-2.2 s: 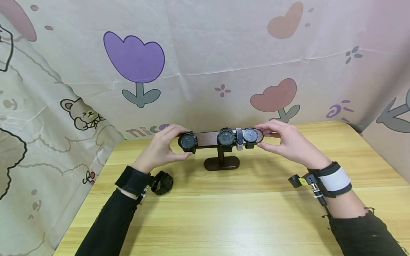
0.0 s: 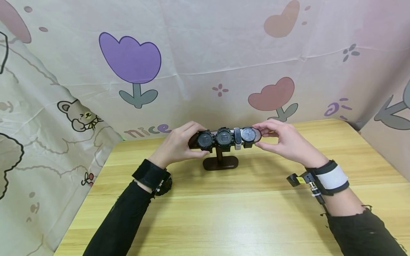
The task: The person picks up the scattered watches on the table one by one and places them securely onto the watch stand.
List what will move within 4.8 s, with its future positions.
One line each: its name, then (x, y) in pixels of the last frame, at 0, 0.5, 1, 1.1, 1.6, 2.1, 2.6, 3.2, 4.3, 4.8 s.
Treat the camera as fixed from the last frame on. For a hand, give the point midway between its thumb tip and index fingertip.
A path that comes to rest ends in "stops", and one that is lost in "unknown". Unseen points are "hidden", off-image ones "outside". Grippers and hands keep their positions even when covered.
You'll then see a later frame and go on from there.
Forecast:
left hand: (210, 143) (211, 143) (211, 143) (210, 143) (198, 143) (181, 149) (170, 168) (165, 181) (165, 186) (166, 187)
right hand: (259, 137) (259, 137) (259, 137) (259, 137) (259, 137) (259, 137) (264, 133) (258, 140) (237, 168) (232, 174)

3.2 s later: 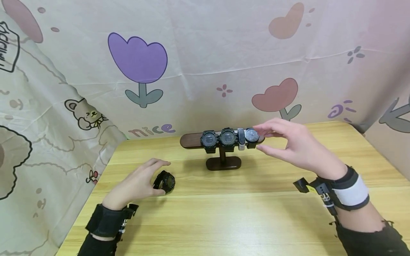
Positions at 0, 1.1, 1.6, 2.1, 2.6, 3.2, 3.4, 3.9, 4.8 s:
black sports watch: (165, 182) (166, 183) (167, 182) (171, 179) (181, 180) (195, 189) (200, 193) (204, 196) (200, 192)
left hand: (169, 180) (169, 185) (169, 186) (174, 182) (184, 184) (200, 193) (205, 197) (210, 201) (206, 195)
right hand: (262, 140) (241, 168) (236, 174) (233, 178) (228, 183) (222, 196) (221, 200) (220, 202) (220, 196)

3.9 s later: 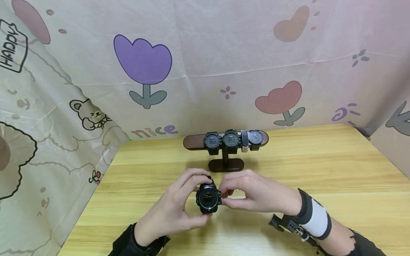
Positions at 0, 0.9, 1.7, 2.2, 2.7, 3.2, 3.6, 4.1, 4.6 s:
black sports watch: (208, 198) (203, 194) (175, 158) (169, 150) (171, 147) (176, 143) (184, 141) (191, 142) (193, 142)
left hand: (213, 203) (209, 197) (180, 161) (174, 152) (176, 149) (182, 146) (189, 144) (196, 145) (200, 146)
right hand: (223, 204) (223, 197) (257, 147) (264, 139) stops

